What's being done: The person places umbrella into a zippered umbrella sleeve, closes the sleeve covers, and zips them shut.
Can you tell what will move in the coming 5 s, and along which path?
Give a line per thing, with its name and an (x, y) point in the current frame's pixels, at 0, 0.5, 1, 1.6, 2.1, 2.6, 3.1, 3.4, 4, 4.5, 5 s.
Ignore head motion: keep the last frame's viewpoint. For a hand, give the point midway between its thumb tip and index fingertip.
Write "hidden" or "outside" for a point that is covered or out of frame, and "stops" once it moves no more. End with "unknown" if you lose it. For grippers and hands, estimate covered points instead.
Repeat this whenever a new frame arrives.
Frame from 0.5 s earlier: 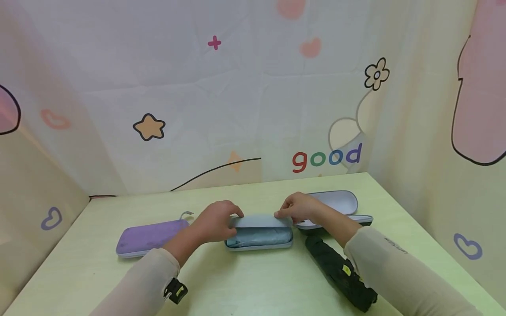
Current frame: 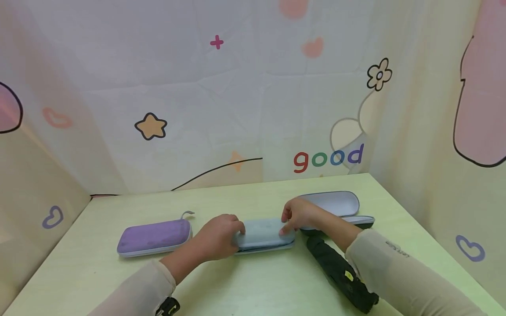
light blue zippered case: (263, 236) (264, 236) (261, 236) (261, 237) (260, 238) (260, 241) (260, 234) (257, 232) (254, 231) (252, 233) (254, 240)
left hand: (243, 235) (244, 242) (248, 220) (248, 226) (248, 232) (248, 233) (246, 225) (240, 208) (235, 212) (233, 213) (237, 217)
right hand: (283, 223) (283, 226) (283, 226) (282, 220) (278, 216) (276, 219) (272, 224) (271, 223) (268, 222) (260, 206) (253, 211)

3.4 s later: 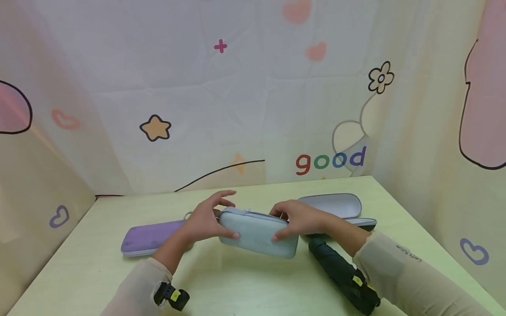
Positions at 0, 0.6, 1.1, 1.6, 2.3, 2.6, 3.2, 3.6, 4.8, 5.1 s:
light blue zippered case: (259, 233) (256, 232) (254, 234) (256, 241) (255, 244) (252, 241) (243, 233) (240, 231) (229, 222) (231, 221)
left hand: (242, 209) (237, 213) (236, 214) (239, 218) (239, 219) (235, 218) (225, 213) (222, 212) (214, 207) (215, 207)
right hand: (273, 225) (270, 223) (262, 207) (255, 212) (259, 217) (262, 217) (266, 215) (269, 214) (275, 214) (276, 214)

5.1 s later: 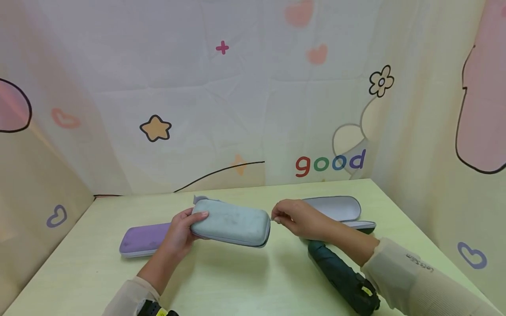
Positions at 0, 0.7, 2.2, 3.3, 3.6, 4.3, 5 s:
light blue zippered case: (231, 223) (236, 222) (237, 223) (238, 223) (243, 225) (254, 238) (251, 259)
left hand: (215, 208) (220, 209) (219, 209) (220, 211) (225, 215) (224, 215) (257, 237)
right hand: (276, 216) (280, 217) (280, 221) (280, 222) (283, 213) (287, 208) (271, 209)

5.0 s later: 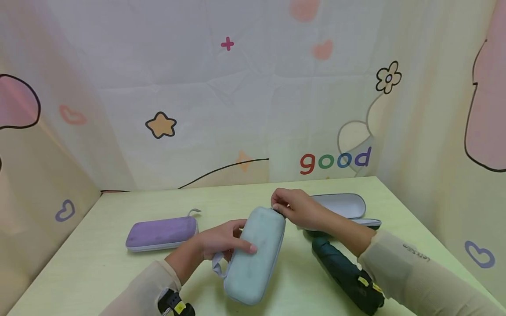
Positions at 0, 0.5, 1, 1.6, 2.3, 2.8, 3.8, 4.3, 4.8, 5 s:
light blue zippered case: (255, 255) (249, 253) (251, 246) (253, 242) (255, 236) (256, 232) (245, 218) (238, 214) stops
left hand: (262, 233) (256, 230) (253, 224) (254, 221) (254, 215) (255, 212) (243, 204) (235, 201) stops
right hand: (275, 206) (276, 206) (278, 209) (279, 210) (278, 214) (279, 217) (277, 224) stops

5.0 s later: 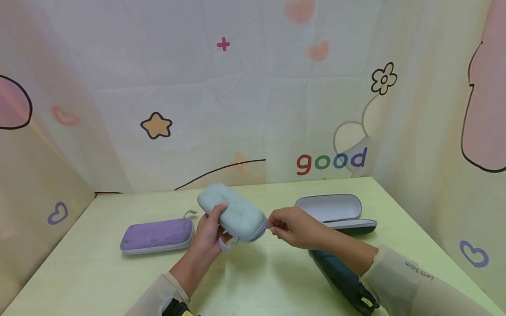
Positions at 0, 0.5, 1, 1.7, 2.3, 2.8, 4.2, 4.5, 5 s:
light blue zippered case: (232, 212) (236, 210) (238, 213) (237, 209) (238, 209) (238, 207) (238, 224) (238, 227) (244, 231)
left hand: (230, 200) (220, 198) (217, 198) (215, 197) (216, 197) (217, 198) (219, 208) (220, 210) (227, 215)
right hand: (272, 226) (278, 215) (284, 213) (282, 216) (281, 220) (279, 220) (307, 234) (322, 238) (335, 244)

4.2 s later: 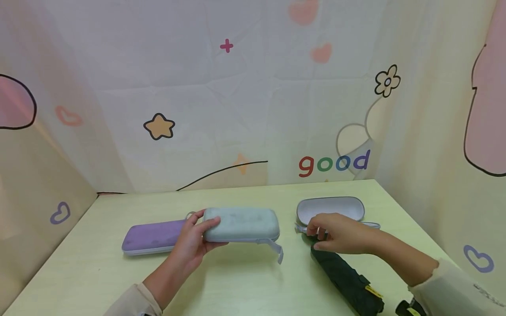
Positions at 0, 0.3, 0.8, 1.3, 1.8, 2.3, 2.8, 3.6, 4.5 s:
light blue zippered case: (240, 226) (240, 228) (245, 233) stops
dark green folded umbrella: (345, 277) (345, 277) (345, 277) (345, 277) (345, 277) (346, 278) (347, 278) (351, 277) (358, 259)
left hand: (221, 210) (222, 212) (228, 216) (227, 222) (244, 218) (290, 212) (299, 202) (297, 198) (302, 204)
right hand: (310, 237) (325, 241) (337, 247) (337, 251) (333, 253) (330, 259) (330, 262) (334, 261) (344, 249)

